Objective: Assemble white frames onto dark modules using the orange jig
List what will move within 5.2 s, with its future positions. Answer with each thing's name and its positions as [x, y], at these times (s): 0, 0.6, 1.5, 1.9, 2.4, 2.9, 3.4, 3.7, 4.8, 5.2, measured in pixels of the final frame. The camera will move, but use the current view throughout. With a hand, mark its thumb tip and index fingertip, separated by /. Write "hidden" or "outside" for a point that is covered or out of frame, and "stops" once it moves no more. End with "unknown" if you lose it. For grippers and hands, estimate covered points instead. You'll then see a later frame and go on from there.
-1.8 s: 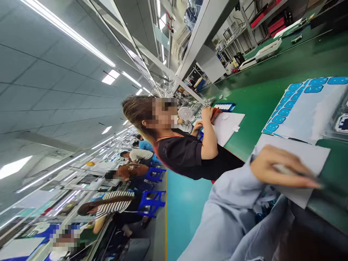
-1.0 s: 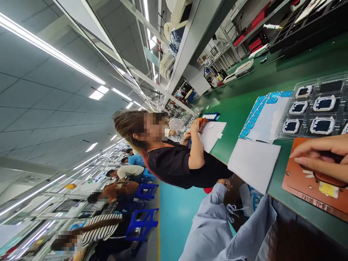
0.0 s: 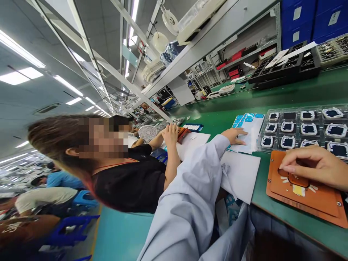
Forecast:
blue adhesive film piece: hidden hidden hidden hidden hidden hidden hidden hidden [268, 137] [282, 152]
left hand: [244, 145]/[247, 134] [246, 139]/[239, 126] [243, 116]/[240, 118] [246, 112]/[245, 114] [253, 115]/[252, 117] [247, 120]/[245, 121] [249, 119]/[247, 119] [250, 118]/[248, 118] [274, 135]/[276, 135] [278, 154]/[281, 151]
right hand: [283, 168]/[283, 174] [284, 174]/[284, 180] [283, 170]/[285, 180] [282, 168]/[284, 177] [280, 165]/[283, 176] [279, 164]/[283, 175] [279, 163]/[282, 173] [278, 163]/[282, 173] [293, 152]/[283, 147] [296, 159]/[282, 156]

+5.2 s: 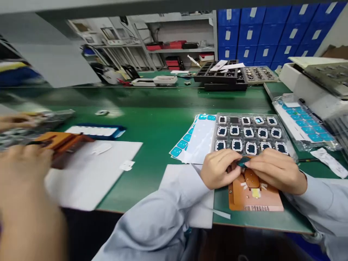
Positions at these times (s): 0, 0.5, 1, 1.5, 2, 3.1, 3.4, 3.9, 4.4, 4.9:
white plastic frame: hidden [233, 167] [247, 180] [264, 159] [263, 168] [253, 176] [252, 178] [257, 180] [266, 171] [272, 166]
blue adhesive film piece: [243, 162] [249, 176] [252, 180] [252, 177] [252, 177] [253, 176] [252, 177] [259, 174] [266, 170] [271, 166]
left hand: [239, 163]/[243, 161] [234, 166]/[236, 178] [249, 193]/[245, 198] [250, 198]/[251, 184] [251, 199]/[252, 184] [253, 190]/[248, 169] [252, 194]/[250, 164] [253, 203]/[258, 166] [253, 198]/[260, 170] [208, 133]/[199, 124]
right hand: [255, 168]/[246, 168] [265, 184]/[255, 187] [259, 176]/[253, 167] [273, 162]/[270, 149] [267, 178]/[260, 175] [260, 185]/[259, 176] [257, 188]/[257, 178] [258, 189]/[259, 176] [270, 184]/[266, 157] [277, 176]/[267, 156]

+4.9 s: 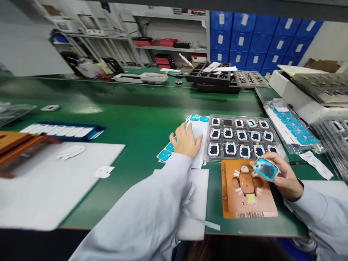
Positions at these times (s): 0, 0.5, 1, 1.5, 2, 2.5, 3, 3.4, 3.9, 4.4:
white backing sheet with blue stickers: [194, 139] [196, 135] [194, 128] [223, 136] [225, 133] [187, 128] [187, 133] [190, 122] [191, 128] [190, 135]
white plastic frame: [266, 169] [263, 142] hidden hidden hidden [228, 121] stops
white plastic frame: [239, 123] [239, 123] [239, 123] [239, 123] [239, 123] [239, 123] [239, 123] [239, 123] [239, 124] [251, 179]
blue adhesive film piece: [266, 169] [261, 143] hidden hidden hidden hidden hidden hidden hidden hidden
blue adhesive film piece: hidden hidden hidden [246, 135] [258, 134] [247, 182] stops
left hand: [201, 135]/[192, 125] [202, 135]/[192, 127] [197, 137]/[196, 124] [211, 141]/[222, 134] [209, 139]/[220, 131] [189, 133]/[179, 114] [192, 142]/[182, 126] [192, 134]/[185, 120] [195, 135]/[191, 120] [203, 146]/[199, 134]
right hand: [273, 180]/[262, 159] [259, 148]/[258, 136] [227, 121]/[228, 114] [246, 136]/[243, 122] [261, 144]/[260, 147] [261, 186]/[250, 188] [266, 187]/[250, 191] [248, 131]/[243, 130] [242, 124]/[240, 121] [267, 183]/[262, 180]

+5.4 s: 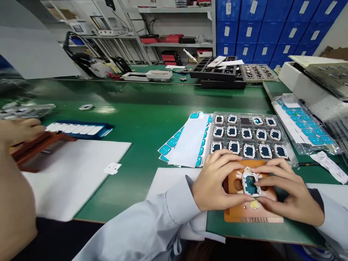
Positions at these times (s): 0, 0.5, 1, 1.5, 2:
white backing sheet with blue stickers: [189, 140] [189, 140] [189, 140] [190, 133] [194, 127]
white plastic frame: [251, 182] [251, 182] [256, 190] [264, 131] [245, 120]
blue adhesive film piece: [251, 184] [250, 185] [258, 154] [265, 127] hidden
left hand: [253, 203]/[247, 169] [250, 199]/[249, 171] [255, 215]/[258, 173] [201, 134]/[191, 126] [199, 136]/[198, 126]
right hand: [258, 195]/[255, 187] [258, 194]/[255, 186] [258, 196]/[258, 188] [274, 128]/[261, 138] [243, 118]/[247, 120]

